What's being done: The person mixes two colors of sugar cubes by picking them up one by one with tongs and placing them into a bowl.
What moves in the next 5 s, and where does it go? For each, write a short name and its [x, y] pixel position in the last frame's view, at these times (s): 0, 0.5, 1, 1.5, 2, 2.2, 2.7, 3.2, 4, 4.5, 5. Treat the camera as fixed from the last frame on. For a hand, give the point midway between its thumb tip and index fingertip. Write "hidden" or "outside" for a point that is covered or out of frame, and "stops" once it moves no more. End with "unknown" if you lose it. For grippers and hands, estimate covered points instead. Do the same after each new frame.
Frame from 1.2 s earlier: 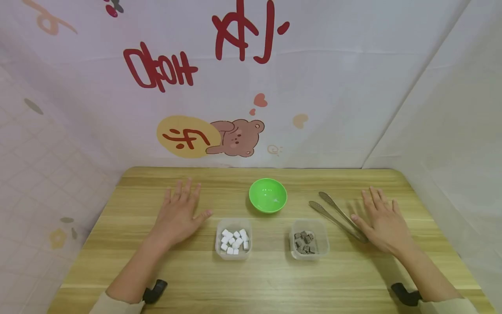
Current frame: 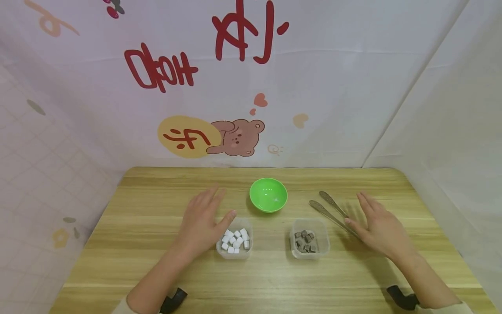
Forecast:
metal tongs: [340, 216] [340, 216] [340, 216] [340, 216] [340, 216] [340, 216] [340, 214] [347, 209] [348, 206] [349, 207] [345, 217]
left hand: [230, 203] [249, 210] [267, 217] [287, 219] [297, 228] [297, 229] [297, 232] [296, 232] [297, 236] stops
right hand: [355, 207] [349, 212] [345, 216] [342, 219] [342, 220] [341, 220] [343, 219] [350, 214] [353, 209] [352, 211] [345, 219]

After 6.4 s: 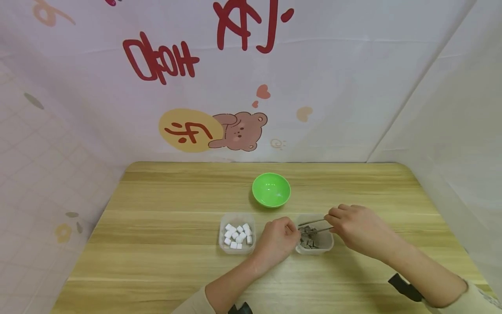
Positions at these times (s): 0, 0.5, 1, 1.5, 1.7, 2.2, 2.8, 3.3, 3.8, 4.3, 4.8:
metal tongs: [327, 224] [326, 224] [332, 222] [330, 223] [329, 222] [337, 208] [305, 187] [316, 185] [339, 196] [345, 212] [334, 220]
brown sugar cube: hidden hidden [308, 225] [307, 226] [306, 226] [307, 209] [282, 200] [267, 195] stops
right hand: [332, 227] [332, 228] [337, 223] [335, 224] [335, 223] [341, 210] [309, 190] [321, 188] [343, 199] [345, 214] [338, 224]

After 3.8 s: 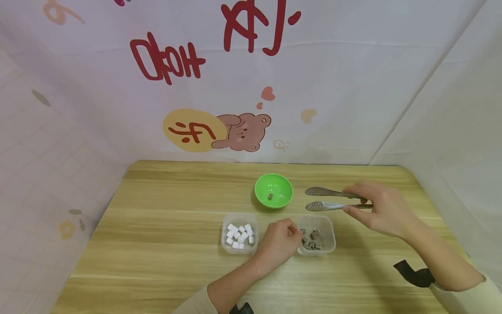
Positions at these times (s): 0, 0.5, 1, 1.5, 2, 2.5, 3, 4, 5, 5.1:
metal tongs: [341, 200] [347, 216] [336, 224] [328, 226] [330, 226] [340, 223] [329, 197] [312, 187] [347, 205] [350, 208]
right hand: [346, 203] [347, 218] [340, 227] [334, 230] [333, 229] [346, 226] [332, 202] [316, 191] [349, 207] [351, 210]

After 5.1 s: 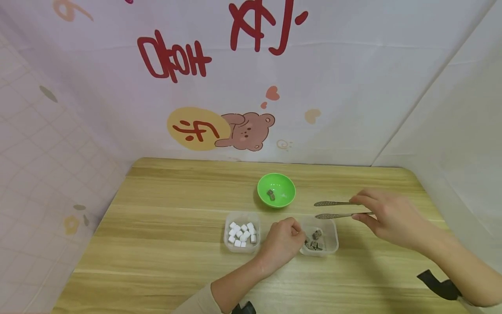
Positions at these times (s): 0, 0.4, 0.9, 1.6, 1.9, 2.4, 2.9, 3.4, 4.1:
metal tongs: [353, 208] [352, 217] [344, 226] [335, 227] [340, 227] [348, 221] [327, 186] [317, 188] [344, 202]
brown sugar cube: hidden hidden hidden [314, 234] [314, 232] [314, 225] [294, 189] [273, 189] [273, 189]
right hand: [354, 210] [352, 218] [350, 229] [345, 231] [342, 227] [351, 221] [329, 190] [320, 190] [347, 204]

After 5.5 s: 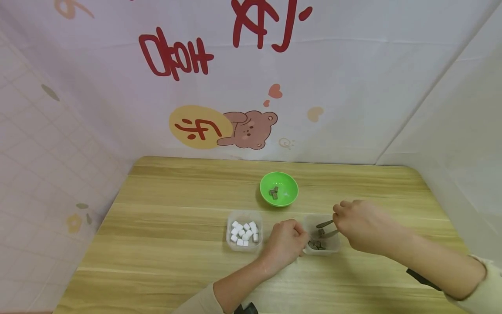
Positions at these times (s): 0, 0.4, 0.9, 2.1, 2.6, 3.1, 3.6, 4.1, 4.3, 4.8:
metal tongs: [338, 225] [337, 225] [349, 221] [314, 188] [341, 194] [354, 213] [348, 223] [337, 228] [336, 227] [332, 229]
brown sugar cube: [321, 232] [321, 231] [320, 225] [277, 200] stops
right hand: [355, 227] [354, 226] [349, 224] [317, 192] [345, 196] [356, 214] [348, 226] [342, 231] stops

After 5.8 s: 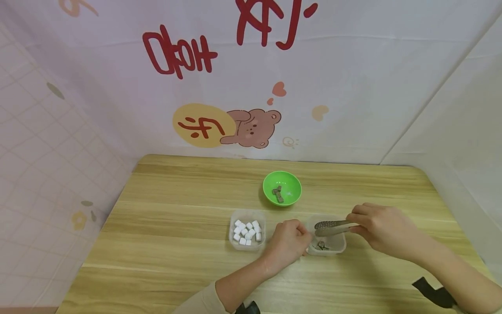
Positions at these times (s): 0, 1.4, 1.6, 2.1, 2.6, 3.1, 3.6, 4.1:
metal tongs: [347, 225] [329, 185] [340, 190] [360, 207] [358, 225] [345, 231] [343, 230] [348, 224]
brown sugar cube: [318, 230] [283, 193] stops
brown sugar cube: hidden [321, 244] [321, 244] [321, 244] [321, 244] [320, 241] [319, 239] [319, 231]
right hand: [350, 229] [332, 187] [343, 193] [362, 210] [358, 230] [353, 240] [349, 236] [352, 230]

